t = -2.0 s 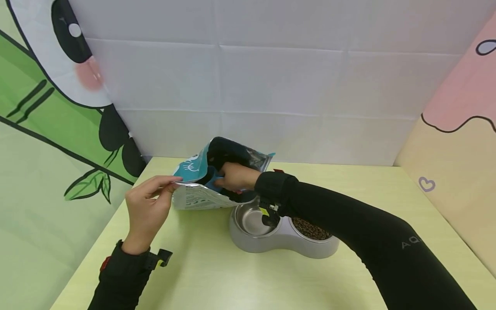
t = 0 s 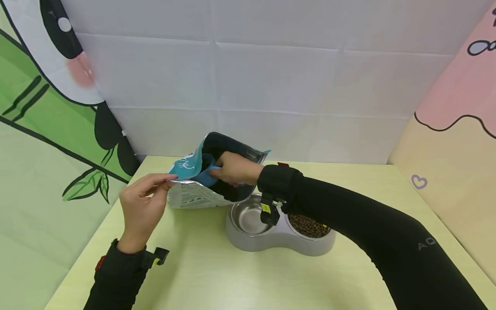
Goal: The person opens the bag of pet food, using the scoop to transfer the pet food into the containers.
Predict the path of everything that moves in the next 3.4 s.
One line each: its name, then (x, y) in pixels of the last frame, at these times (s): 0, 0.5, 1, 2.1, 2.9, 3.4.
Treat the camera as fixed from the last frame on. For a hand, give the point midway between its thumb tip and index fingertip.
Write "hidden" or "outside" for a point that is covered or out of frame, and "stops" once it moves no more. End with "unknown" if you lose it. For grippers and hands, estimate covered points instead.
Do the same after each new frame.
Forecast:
blue plastic scoop: (207, 174) (209, 173) (209, 172) (216, 172) (218, 172) (222, 173)
right hand: (212, 175) (214, 174) (215, 175) (226, 182) (232, 184) (238, 186)

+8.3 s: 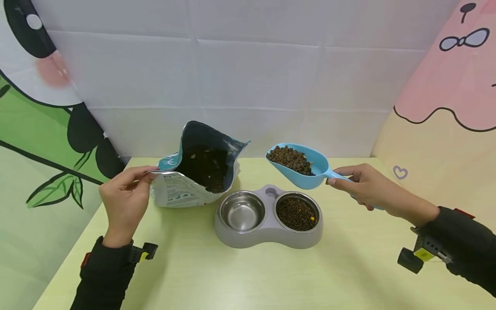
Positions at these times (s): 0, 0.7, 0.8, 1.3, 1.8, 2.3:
blue plastic scoop: (303, 167) (285, 183) (283, 185) (275, 196) (275, 202) (275, 202)
right hand: (319, 182) (302, 195) (300, 197) (291, 205) (290, 210) (288, 208)

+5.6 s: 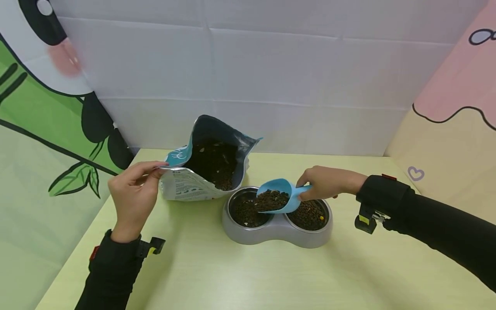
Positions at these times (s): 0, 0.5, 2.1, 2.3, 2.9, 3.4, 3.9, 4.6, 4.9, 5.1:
blue plastic scoop: (280, 196) (279, 196) (276, 186) (279, 183) (291, 172) (286, 165) (276, 160) (259, 157) (255, 156) (248, 156)

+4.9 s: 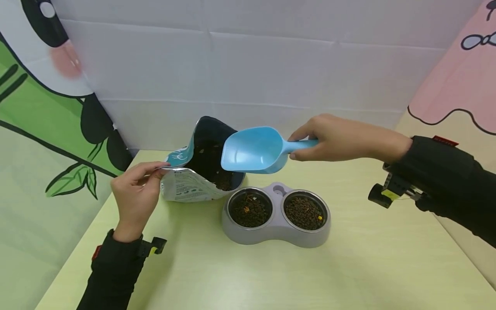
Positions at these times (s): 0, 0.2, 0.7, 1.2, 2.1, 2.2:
blue plastic scoop: (260, 151) (253, 151) (237, 150) (233, 151) stops
right hand: (283, 158) (276, 157) (259, 155) (251, 154) (250, 149) (249, 150)

